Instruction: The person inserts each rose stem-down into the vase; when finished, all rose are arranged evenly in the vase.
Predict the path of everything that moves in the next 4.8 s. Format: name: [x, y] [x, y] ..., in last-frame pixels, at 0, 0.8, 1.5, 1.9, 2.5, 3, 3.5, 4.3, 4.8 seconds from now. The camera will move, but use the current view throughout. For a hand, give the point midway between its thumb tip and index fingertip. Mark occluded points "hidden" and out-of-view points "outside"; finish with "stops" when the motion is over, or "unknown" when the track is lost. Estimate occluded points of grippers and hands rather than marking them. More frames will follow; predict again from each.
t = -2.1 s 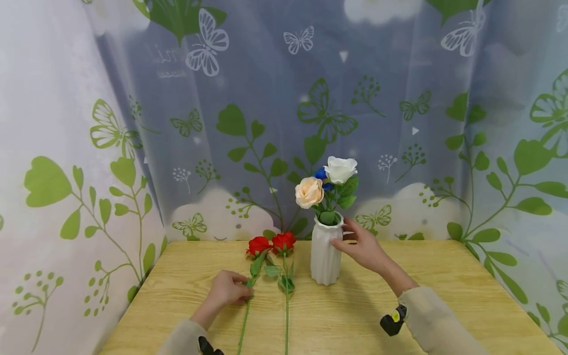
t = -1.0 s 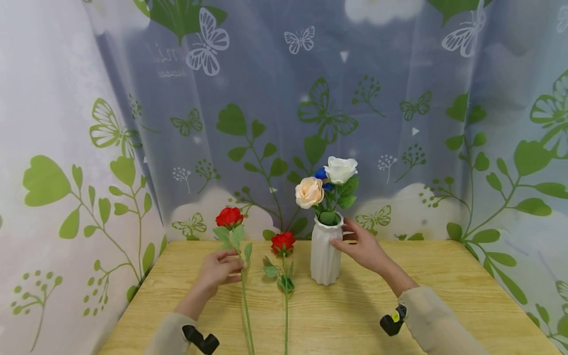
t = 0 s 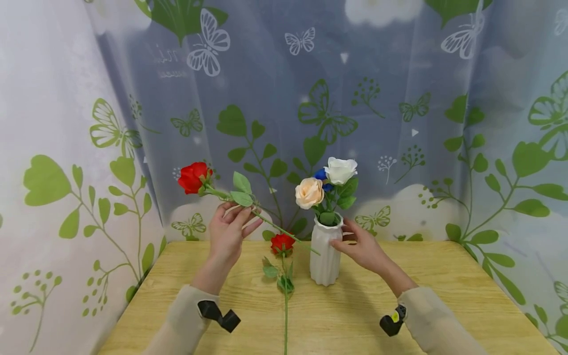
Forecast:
red rose with green stem: [195, 178] [203, 172] [243, 166] [257, 160] [274, 161] [299, 175] [289, 173] [294, 174] [293, 176]
left hand: [248, 205] [265, 191] [292, 196] [299, 197] [308, 201] [321, 211] [315, 207] stops

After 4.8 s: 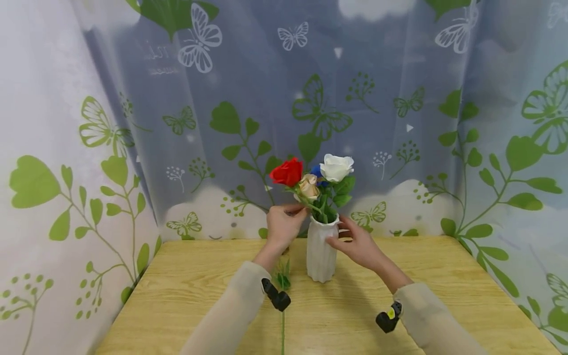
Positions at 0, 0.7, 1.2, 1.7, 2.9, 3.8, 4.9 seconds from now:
red rose with green stem: [283, 271] [283, 271] [283, 271] [283, 271] [283, 271] [279, 242] [191, 201]
left hand: [307, 206] [308, 209] [308, 210] [306, 213] [283, 250] [285, 283] [255, 221]

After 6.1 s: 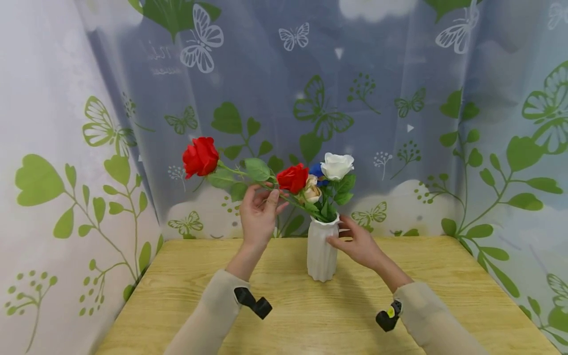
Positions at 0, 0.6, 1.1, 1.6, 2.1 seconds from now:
red rose with green stem: [201, 158] [271, 158] [275, 163] [274, 163] [302, 175]
left hand: [277, 188] [313, 202] [312, 201] [305, 195] [316, 205]

